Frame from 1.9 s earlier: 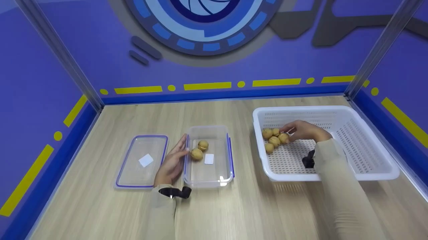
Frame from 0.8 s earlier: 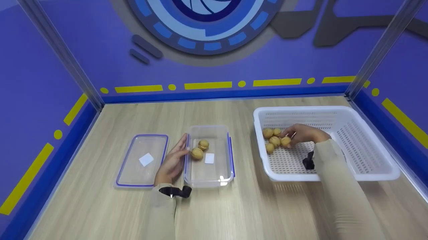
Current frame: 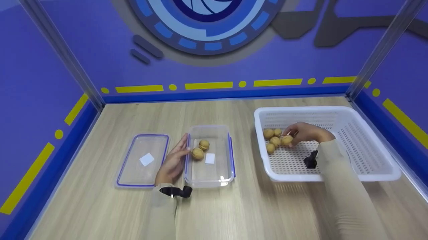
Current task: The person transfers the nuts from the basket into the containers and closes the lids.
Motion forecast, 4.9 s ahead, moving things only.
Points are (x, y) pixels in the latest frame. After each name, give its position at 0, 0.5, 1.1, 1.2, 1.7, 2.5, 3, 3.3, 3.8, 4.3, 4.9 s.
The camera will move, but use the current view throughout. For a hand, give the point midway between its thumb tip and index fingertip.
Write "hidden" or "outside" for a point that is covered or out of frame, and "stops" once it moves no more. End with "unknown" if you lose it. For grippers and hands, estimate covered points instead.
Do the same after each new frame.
light brown walnut: (287, 140) (287, 136) (283, 132) (281, 132) (275, 128) (260, 126) (245, 128) (236, 131) (224, 136) (217, 141) (210, 145)
right hand: (288, 144) (288, 140) (285, 137) (284, 136) (278, 133) (263, 131) (248, 133) (240, 136) (228, 140) (220, 145) (214, 148)

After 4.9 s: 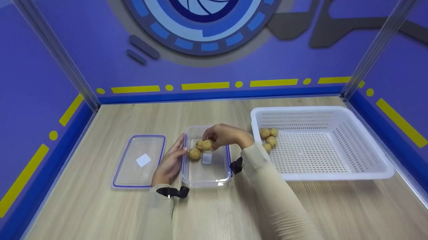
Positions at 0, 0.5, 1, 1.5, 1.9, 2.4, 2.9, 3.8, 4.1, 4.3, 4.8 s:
light brown walnut: (207, 145) (204, 147) (203, 150) (204, 151) (205, 153) stops
right hand: (211, 148) (209, 150) (208, 152) (208, 154) (209, 155) (210, 156) (210, 156) (211, 146) (215, 142) (219, 140) (236, 131)

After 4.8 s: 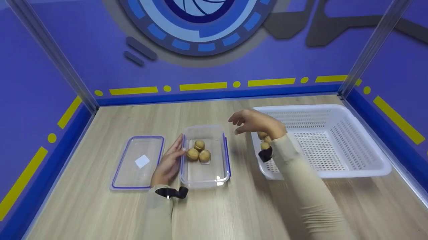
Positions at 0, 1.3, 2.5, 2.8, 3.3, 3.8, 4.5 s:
right hand: (234, 130) (270, 136) (271, 145) (272, 147) (273, 147) (273, 146) (274, 139)

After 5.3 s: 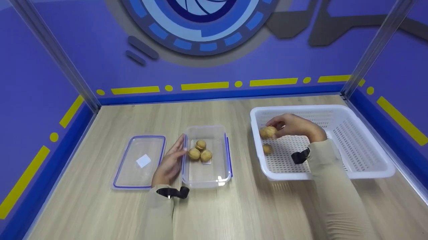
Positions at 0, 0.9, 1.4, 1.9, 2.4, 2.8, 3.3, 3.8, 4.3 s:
light brown walnut: (271, 131) (262, 128) (249, 130) (233, 134) (221, 139) (213, 143) (205, 147) (200, 152) (199, 155)
right hand: (272, 135) (263, 133) (251, 133) (236, 137) (224, 142) (216, 146) (209, 150) (204, 155) (204, 158)

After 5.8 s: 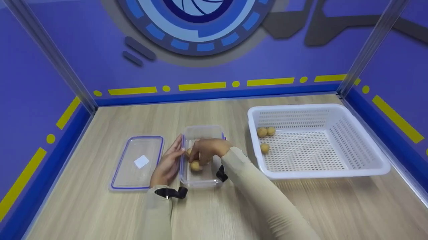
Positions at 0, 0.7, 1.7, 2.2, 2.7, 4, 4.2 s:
right hand: (199, 167) (203, 166) (204, 163) (207, 159) (213, 146) (249, 127) (255, 125)

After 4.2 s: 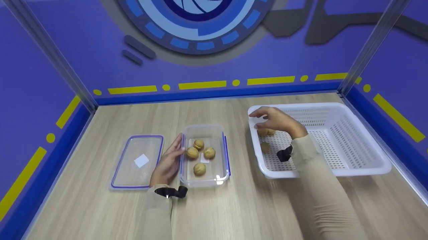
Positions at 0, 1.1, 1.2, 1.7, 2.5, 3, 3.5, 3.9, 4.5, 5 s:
light brown walnut: (262, 132) (262, 132) (261, 134) (261, 135) (262, 139) (262, 137) (263, 134) (265, 130) (262, 124) (257, 122)
right hand: (255, 124) (264, 136) (264, 137) (265, 139) (264, 142) (264, 140) (266, 137) (267, 134) (264, 128) (258, 126)

